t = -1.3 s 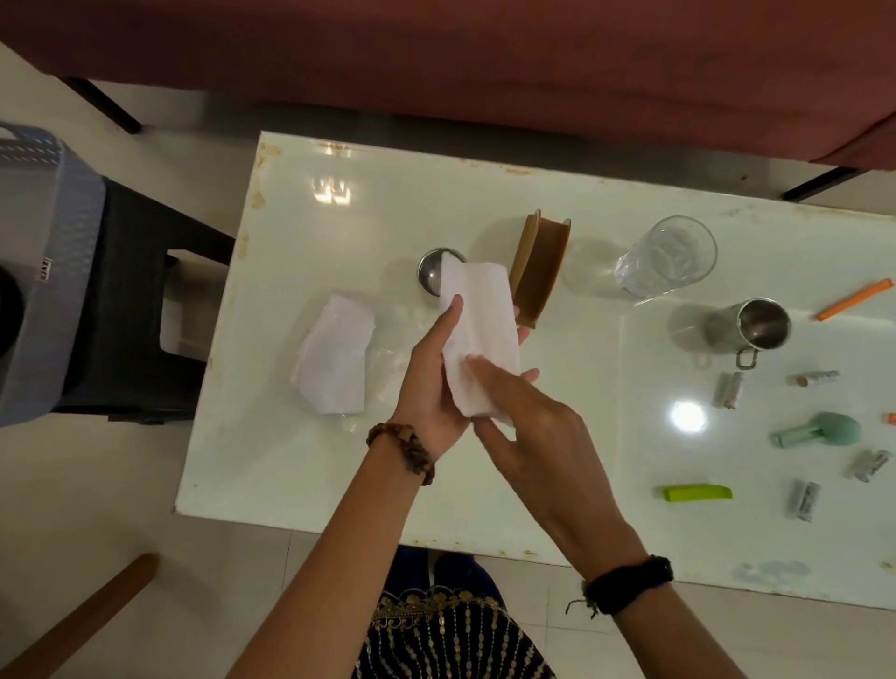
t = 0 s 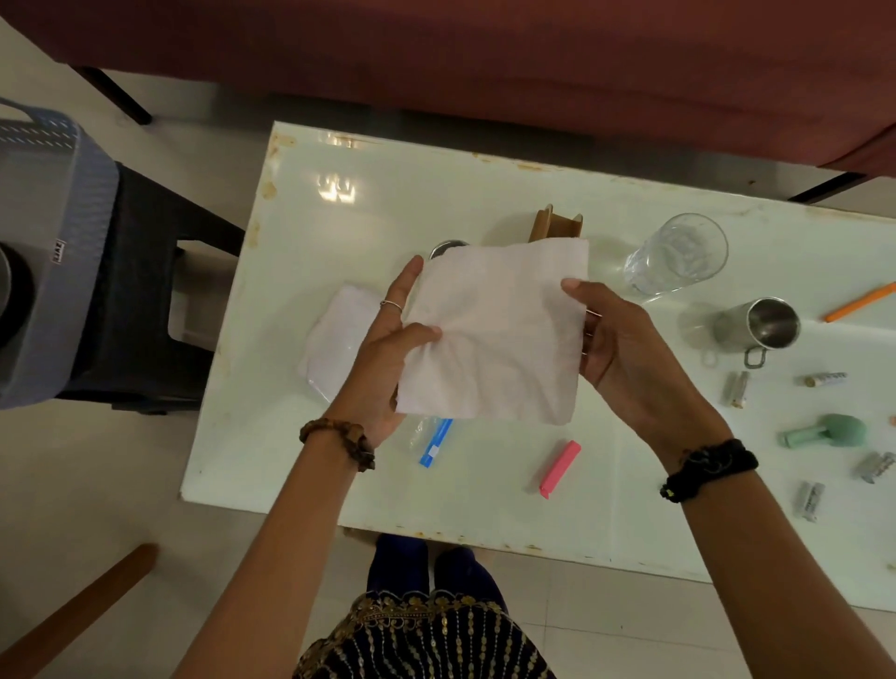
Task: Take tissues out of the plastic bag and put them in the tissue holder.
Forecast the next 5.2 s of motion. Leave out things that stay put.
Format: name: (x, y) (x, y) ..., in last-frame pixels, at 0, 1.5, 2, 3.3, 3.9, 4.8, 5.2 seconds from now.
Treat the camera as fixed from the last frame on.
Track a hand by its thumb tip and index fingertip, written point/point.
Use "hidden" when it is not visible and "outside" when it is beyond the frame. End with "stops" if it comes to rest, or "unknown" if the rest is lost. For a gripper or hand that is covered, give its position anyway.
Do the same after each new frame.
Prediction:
white paper tissue: (496, 330) (487, 364) (449, 360) (510, 339) (520, 267) (568, 213) (560, 229)
brown tissue holder: (556, 225) (556, 225) (556, 225) (556, 225) (556, 225) (556, 225) (539, 245)
left hand: (437, 329)/(434, 260) (453, 385)/(473, 346) (439, 316)/(467, 293) (484, 287)/(484, 278) (508, 266)/(504, 209) (549, 257)/(560, 235) (535, 262)/(539, 236)
right hand: (556, 285)/(535, 285) (513, 358)/(503, 302) (491, 397)/(466, 334) (521, 355)/(512, 331) (487, 306)/(552, 237) (559, 269)/(585, 208) (532, 274)/(562, 213)

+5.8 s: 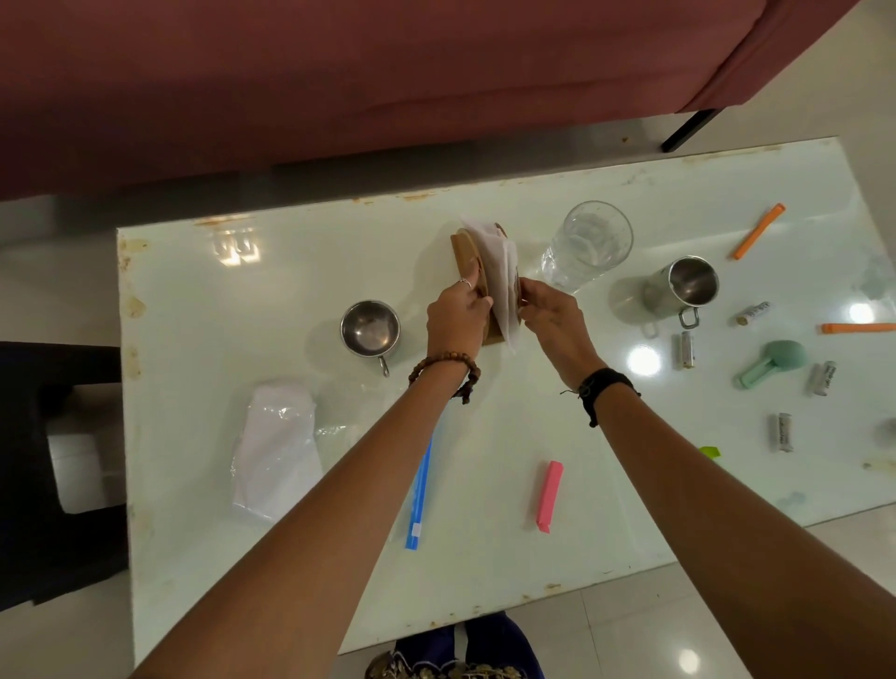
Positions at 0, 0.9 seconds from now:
left hand: (486, 299)/(478, 259) (367, 348)/(378, 362)
right hand: (524, 316)/(501, 290) (453, 369)/(446, 356)

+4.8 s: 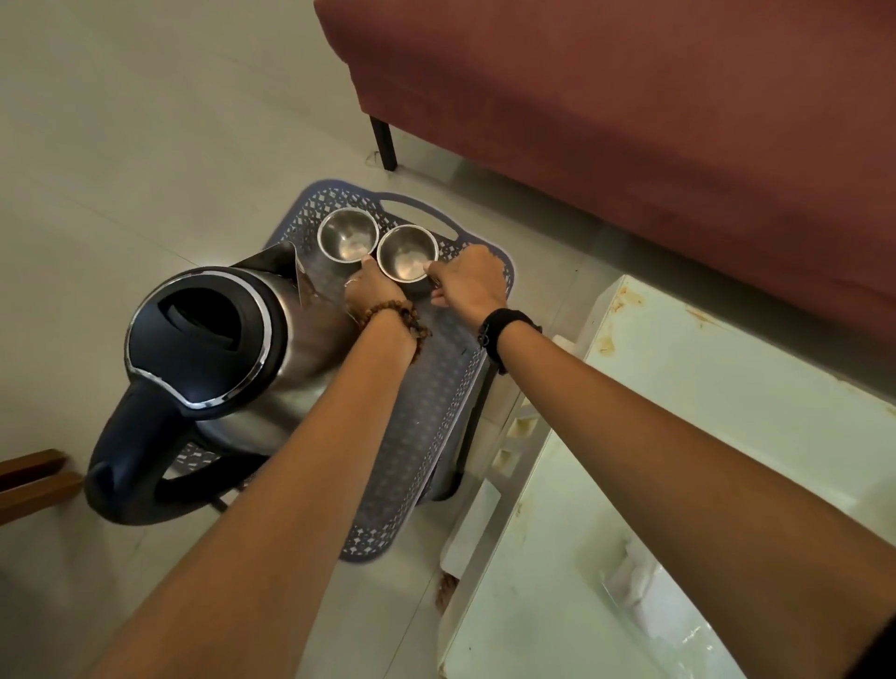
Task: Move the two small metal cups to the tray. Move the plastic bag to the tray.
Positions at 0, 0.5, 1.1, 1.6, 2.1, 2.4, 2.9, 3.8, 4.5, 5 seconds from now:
clear plastic bag with blue zipper: (713, 606) (713, 606) (713, 606) (758, 608) outside outside outside outside (468, 400) (393, 440)
left hand: (367, 260)/(374, 273) (643, 504)/(632, 456) outside/(757, 674) outside outside outside outside (827, 653)/(842, 536) (393, 465)/(384, 412) (336, 472)/(348, 442)
right hand: (431, 267)/(434, 286) (641, 445)/(626, 437) outside outside outside outside outside (895, 572)/(856, 516) (486, 409)/(476, 328) (482, 367)/(426, 375)

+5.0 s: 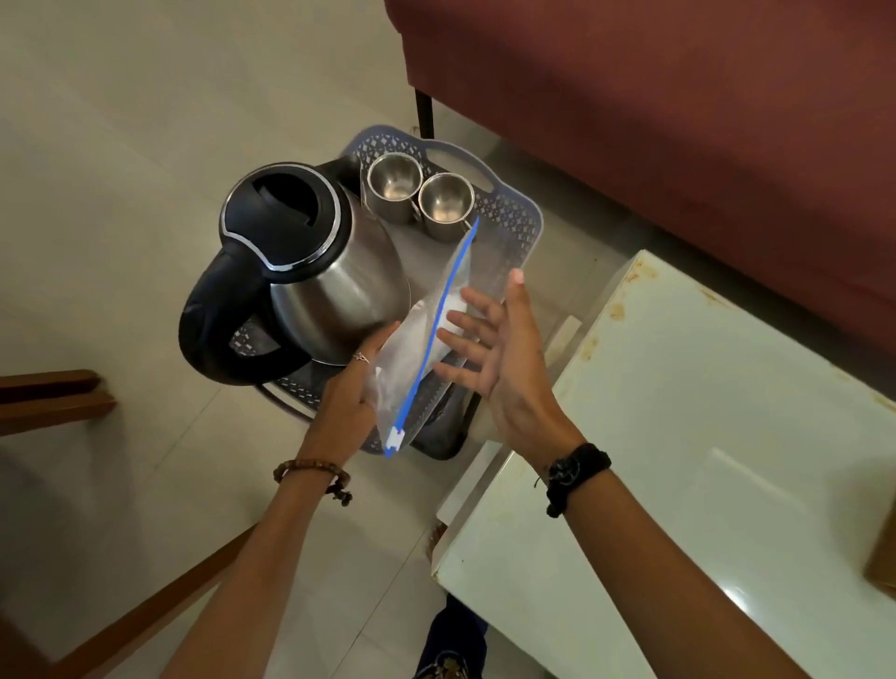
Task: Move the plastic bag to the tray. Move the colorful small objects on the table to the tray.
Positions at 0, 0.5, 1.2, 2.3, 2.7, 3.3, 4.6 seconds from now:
clear plastic bag with blue zipper: (420, 343) (392, 320) (426, 246) (407, 147) (416, 175) stops
pink bag clip: outside outside outside outside outside outside (770, 591)
lime green bag clip: outside outside outside outside outside outside (830, 627)
left hand: (363, 379)/(374, 357) (383, 381)/(372, 387) (454, 326)/(436, 343) (453, 251)/(396, 212) (622, 403)/(618, 356) outside (793, 588)/(779, 555)
right hand: (508, 275)/(455, 291) (431, 297)/(439, 301) (443, 277)/(442, 262) (478, 189)/(452, 197) (662, 377)/(646, 361) outside (854, 622)/(868, 611)

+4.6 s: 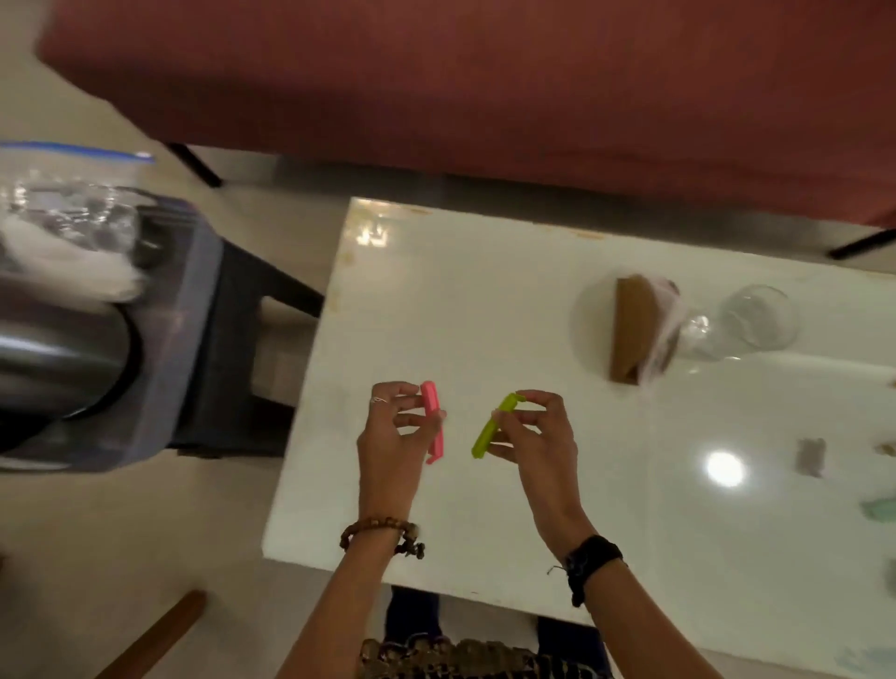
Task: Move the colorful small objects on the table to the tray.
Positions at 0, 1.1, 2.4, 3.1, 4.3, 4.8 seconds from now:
pink bag clip: (433, 420) (105, 405) hidden hidden hidden hidden
lime green bag clip: (494, 424) (77, 412) hidden hidden (99, 414) (99, 414)
white battery: (812, 456) (812, 456) (812, 456) (817, 490) (98, 367) (89, 364)
white battery: hidden hidden hidden outside (109, 343) (140, 389)
left hand: (443, 408)/(420, 389) (111, 397)/(116, 395) (817, 511)/(825, 473) (800, 494)/(821, 477) (117, 371)/(123, 351) (136, 370)/(141, 359)
right hand: (498, 411)/(512, 397) (108, 385)/(125, 390) outside/(892, 529) (889, 550)/(889, 540) (115, 336)/(117, 333) (137, 333)/(138, 343)

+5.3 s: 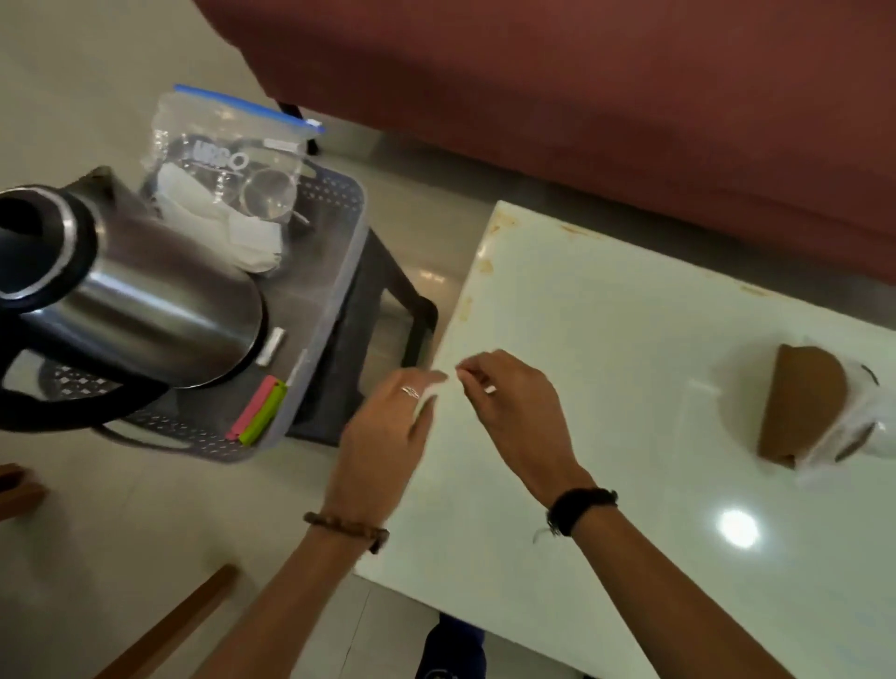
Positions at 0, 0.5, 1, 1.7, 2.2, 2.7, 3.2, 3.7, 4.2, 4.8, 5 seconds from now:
white battery: outside outside outside outside (852, 499) (278, 307) (266, 331) (271, 333) (262, 338) hidden hidden
white battery: outside outside outside outside (880, 530) (330, 307) (274, 348) (281, 357) (276, 354) hidden hidden
left hand: (429, 399)/(437, 378) outside outside outside (853, 520)/(862, 505) (276, 324)/(274, 309) (277, 345)/(279, 356) (279, 346)/(280, 344) (382, 366)/(377, 355) outside outside
right hand: (460, 373)/(458, 373) outside outside outside (882, 537)/(868, 536) (317, 313)/(328, 316) (297, 307)/(296, 287) (308, 313)/(303, 325) (405, 352)/(404, 354) outside outside

